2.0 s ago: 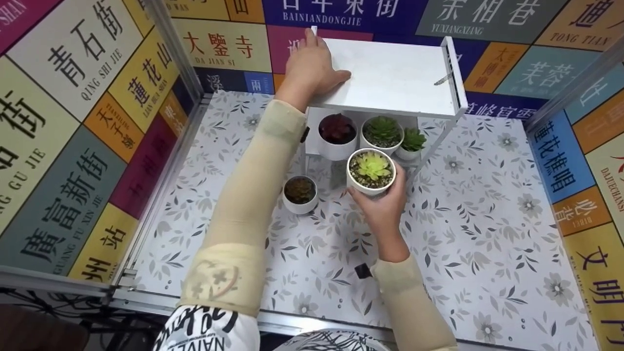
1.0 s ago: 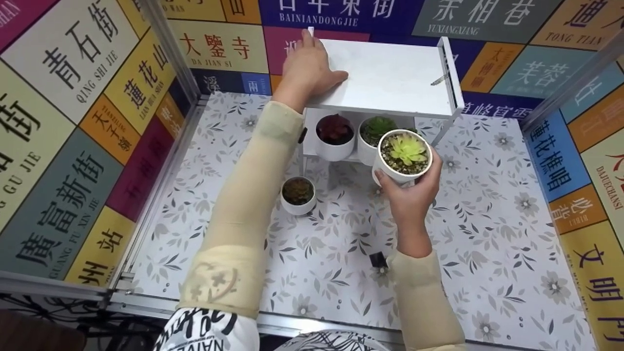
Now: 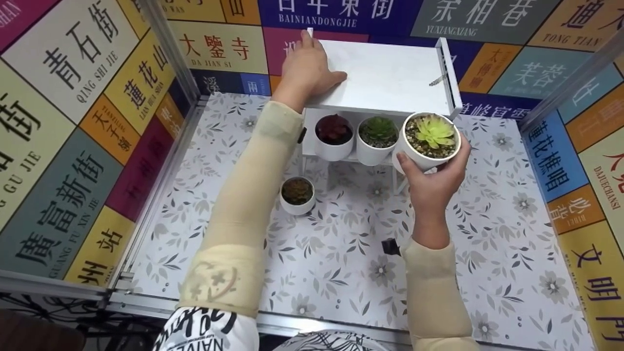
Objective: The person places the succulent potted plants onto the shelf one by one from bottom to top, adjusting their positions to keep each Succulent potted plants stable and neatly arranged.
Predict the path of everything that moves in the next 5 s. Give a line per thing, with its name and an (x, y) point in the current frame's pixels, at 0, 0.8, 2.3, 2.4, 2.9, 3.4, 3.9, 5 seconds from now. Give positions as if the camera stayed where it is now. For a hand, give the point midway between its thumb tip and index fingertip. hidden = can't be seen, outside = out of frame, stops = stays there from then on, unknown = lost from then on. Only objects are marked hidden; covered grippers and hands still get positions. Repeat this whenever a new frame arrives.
light green succulent in tall white pot: (429, 141) (437, 132) (448, 102) (451, 101) (450, 96) (448, 91) stops
right hand: (430, 136) (438, 127) (450, 96) (451, 94) (450, 91) (450, 85) stops

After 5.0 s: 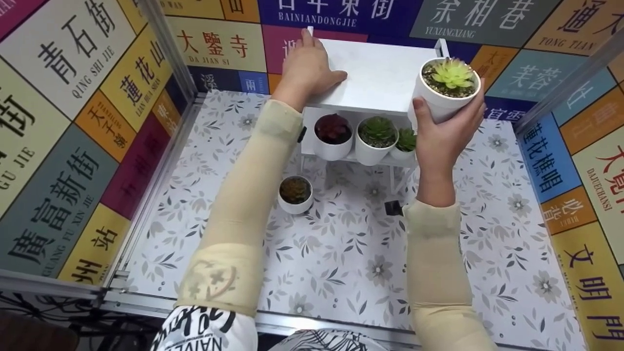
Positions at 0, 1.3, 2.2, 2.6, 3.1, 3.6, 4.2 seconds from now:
light green succulent in tall white pot: (447, 89) (443, 75) stops
right hand: (451, 84) (455, 92) (435, 124) (406, 144) (377, 158) (346, 169) (328, 175)

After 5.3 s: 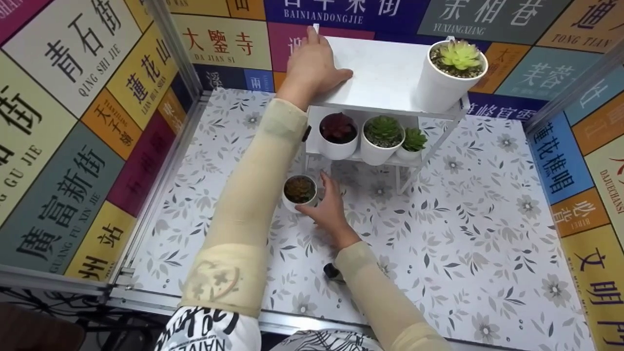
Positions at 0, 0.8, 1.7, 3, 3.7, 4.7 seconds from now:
orange-green succulent in round white pot: (300, 193) (300, 192) (304, 192) (314, 191) (321, 189) (338, 179)
right hand: (314, 183) (308, 187) (310, 189) (320, 188) (325, 185) (344, 174)

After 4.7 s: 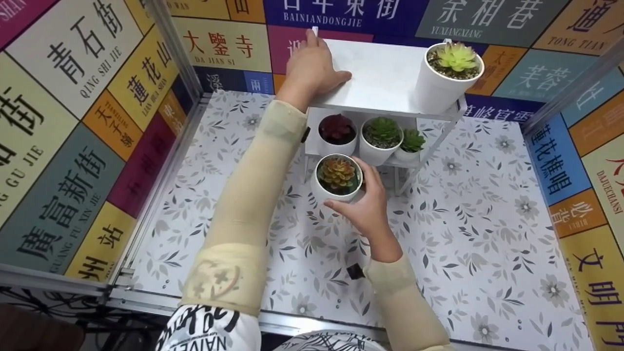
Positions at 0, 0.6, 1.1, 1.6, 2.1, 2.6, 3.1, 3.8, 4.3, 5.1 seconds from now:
orange-green succulent in round white pot: (337, 178) (356, 168) (368, 156) (383, 138) (396, 119) (396, 110) (395, 102) (391, 97) (390, 94) (390, 91)
right hand: (343, 174) (363, 163) (375, 152) (390, 133) (402, 112) (403, 103) (406, 95) (407, 88) (409, 88) (412, 86)

